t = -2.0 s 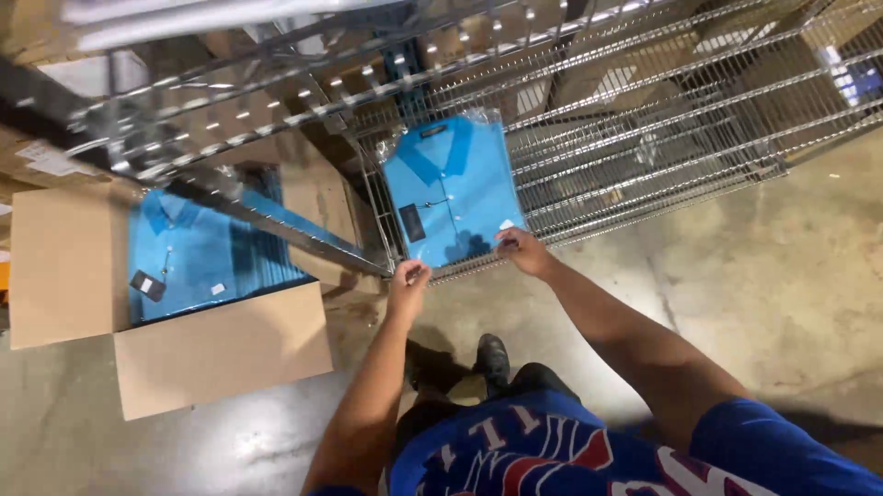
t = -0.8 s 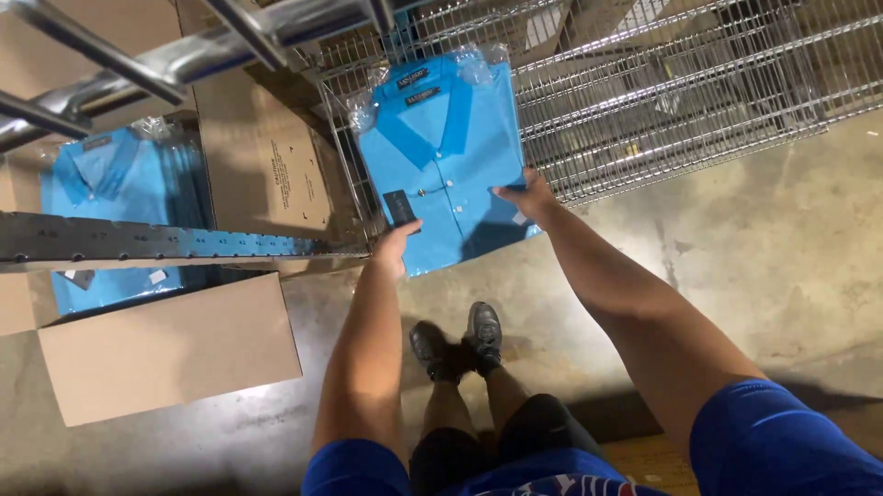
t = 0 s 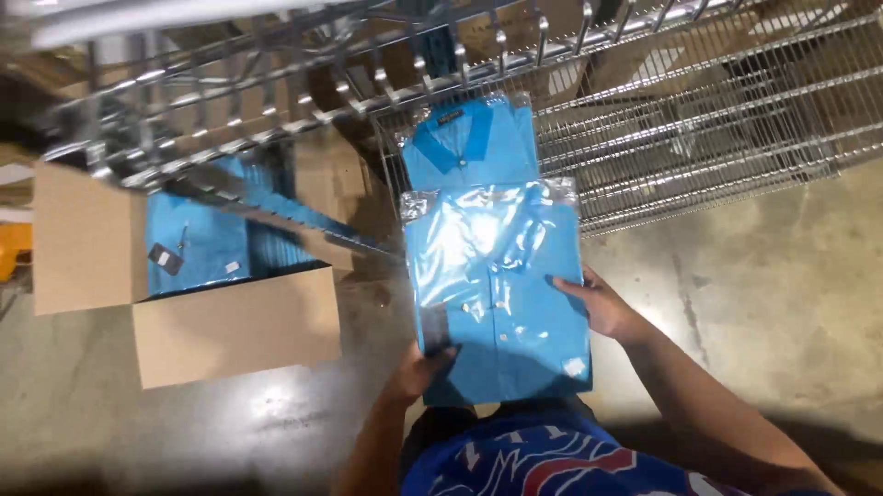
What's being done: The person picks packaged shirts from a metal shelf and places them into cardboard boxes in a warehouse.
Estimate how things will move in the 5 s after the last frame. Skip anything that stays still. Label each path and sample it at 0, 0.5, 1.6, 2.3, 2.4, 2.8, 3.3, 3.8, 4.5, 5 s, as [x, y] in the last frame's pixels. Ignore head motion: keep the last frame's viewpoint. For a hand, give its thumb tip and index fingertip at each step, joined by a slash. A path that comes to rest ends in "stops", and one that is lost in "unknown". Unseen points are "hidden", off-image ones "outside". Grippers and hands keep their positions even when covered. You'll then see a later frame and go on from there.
blue polo shirt in plastic bag: [497, 292] [416, 350] [175, 394] [162, 298] [158, 280] [183, 238] [173, 230] [175, 229] [189, 241] [189, 241]
left hand: [460, 348]/[454, 349] [375, 410]/[374, 407] [205, 467]/[198, 452] [133, 363]/[135, 347] [137, 339]/[137, 324] [148, 292]/[147, 280] [152, 303]/[129, 270] [174, 299]/[156, 268] [182, 350]/[178, 326] [343, 404]/[346, 388]
right hand: [549, 281]/[549, 260] [485, 317]/[473, 269] [168, 362]/[191, 325] [182, 251]/[196, 241] [179, 243]/[192, 231] [205, 220]/[231, 199] [208, 226]/[237, 190] [202, 282]/[228, 234] [257, 335]/[256, 319] [390, 432]/[403, 418]

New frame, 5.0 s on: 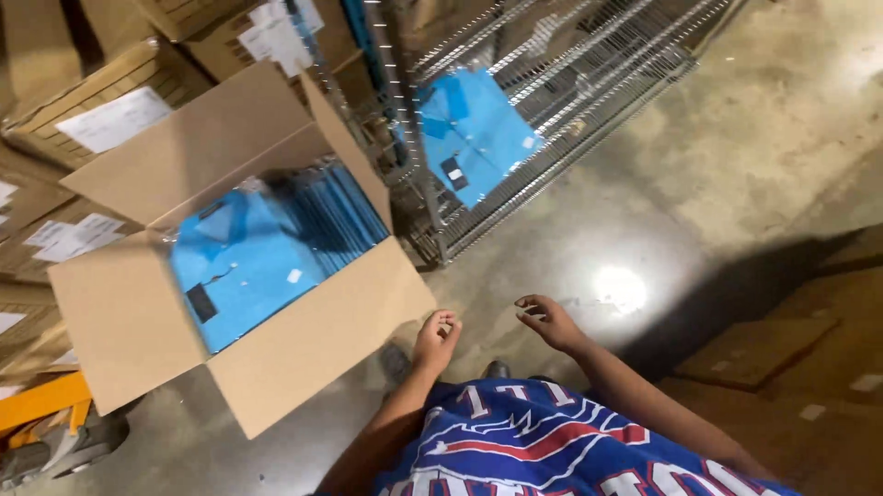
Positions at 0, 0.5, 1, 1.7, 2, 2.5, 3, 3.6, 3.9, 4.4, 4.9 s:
blue polo shirt in plastic bag: [469, 135] [469, 135] [469, 135] [469, 135] [469, 135] [462, 122] [483, 131] [587, 154] [589, 174] [530, 253] [426, 369]
left hand: [460, 322]/[453, 313] [482, 299]/[477, 295] [491, 227]/[485, 225] [480, 193]/[469, 197] [474, 181]/[454, 189] [477, 189]/[441, 188] [496, 175]/[474, 197] [580, 229]/[574, 231] [591, 248]/[567, 248] [545, 340]/[532, 343] [439, 481]/[430, 470]
right hand: [516, 314]/[517, 304] [553, 280]/[552, 275] [548, 225]/[548, 221] [537, 160]/[532, 154] [525, 151]/[519, 132] [523, 138]/[514, 118] [513, 140]/[510, 138] [626, 139]/[598, 142] [589, 124]/[581, 128] [532, 190]/[516, 188] [427, 297]/[414, 286]

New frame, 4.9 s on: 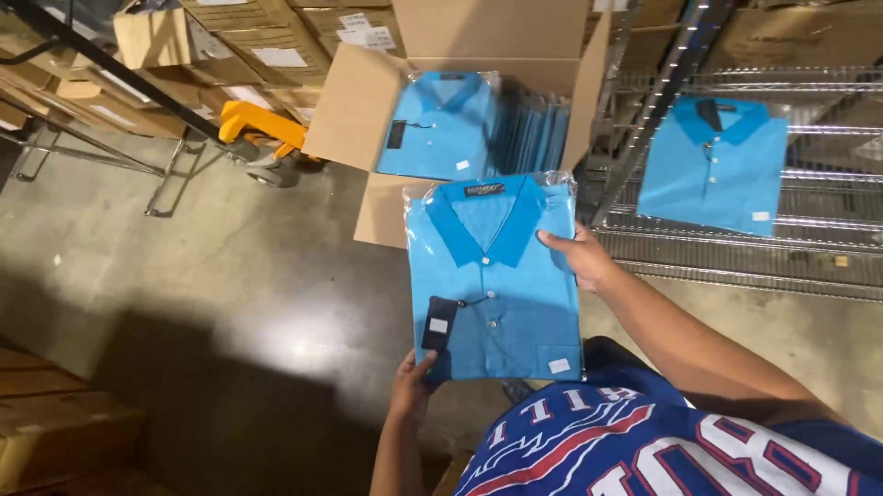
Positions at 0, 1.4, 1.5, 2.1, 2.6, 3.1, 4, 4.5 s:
blue polo shirt in plastic bag: [494, 280] [430, 144] [432, 139] [443, 123] [443, 122] [446, 125] [432, 125] [432, 125]
left hand: [435, 353]/[436, 344] [388, 168]/[379, 169] [389, 159]/[384, 157] [403, 140]/[391, 138] [404, 154]/[390, 127] [412, 176]/[410, 145] [474, 258]/[481, 246] [535, 296]/[541, 288]
right hand: [541, 235]/[539, 222] [451, 103]/[464, 99] [456, 103]/[466, 95] [458, 122]/[490, 97] [447, 146]/[476, 117] [440, 165]/[469, 135] [522, 312]/[528, 315] [577, 400]/[580, 403]

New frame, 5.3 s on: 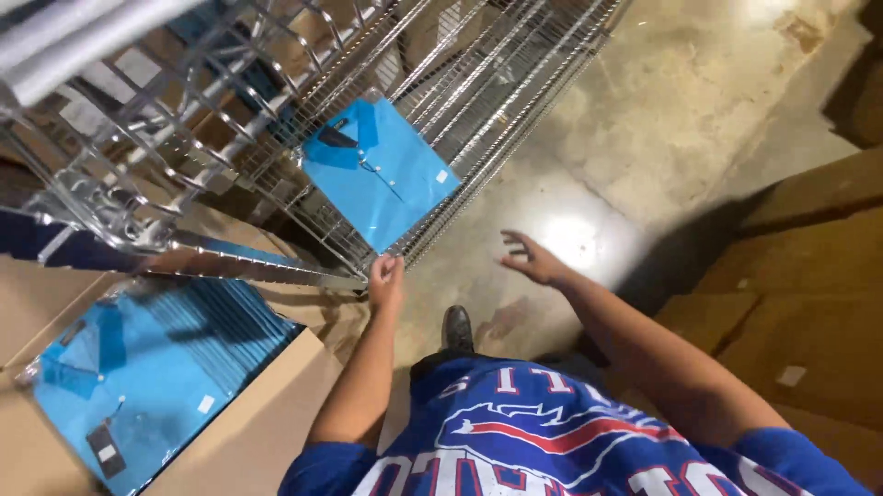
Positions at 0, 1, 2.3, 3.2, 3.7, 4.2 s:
blue polo shirt in plastic bag: [378, 172] [384, 159] [448, 190] [520, 261] [463, 403] outside
left hand: [404, 257]/[389, 255] [391, 222]/[371, 230] [443, 261]/[417, 266] [535, 334]/[498, 321] [490, 470]/[483, 475] outside
right hand: [496, 259]/[503, 231] [457, 177]/[457, 167] [498, 188]/[484, 170] [511, 209]/[502, 198] [450, 336]/[438, 323] [375, 438]/[362, 417]

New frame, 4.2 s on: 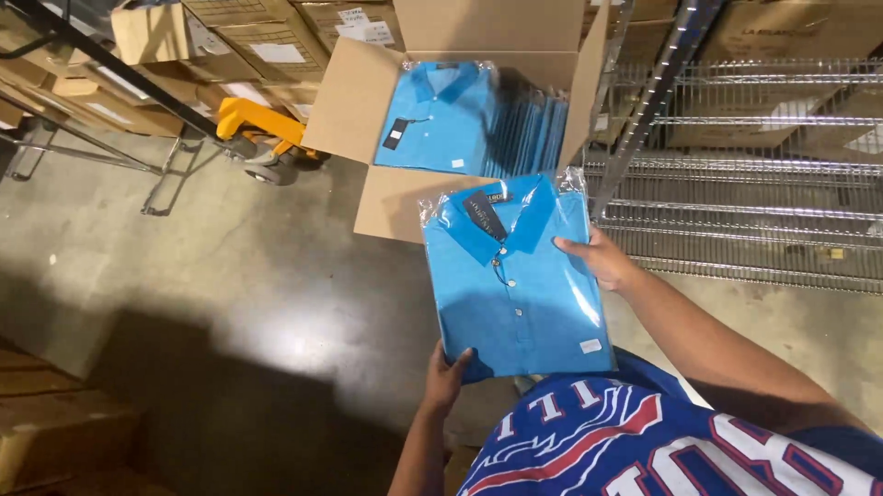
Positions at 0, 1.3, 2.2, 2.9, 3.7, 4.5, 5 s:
blue polo shirt in plastic bag: [516, 278] [461, 174] [481, 164] [478, 161] [444, 130] stops
left hand: [470, 348]/[458, 330] [381, 152]/[378, 149] [398, 159]/[396, 128] [400, 163]/[400, 133] [452, 254]/[459, 238] [530, 257]/[560, 247] [587, 266]/[582, 268]
right hand: [557, 242]/[555, 231] [459, 105]/[475, 92] [433, 111]/[471, 78] [439, 131]/[467, 111] [502, 354]/[515, 353] [603, 485]/[589, 473] [711, 487]/[712, 480]

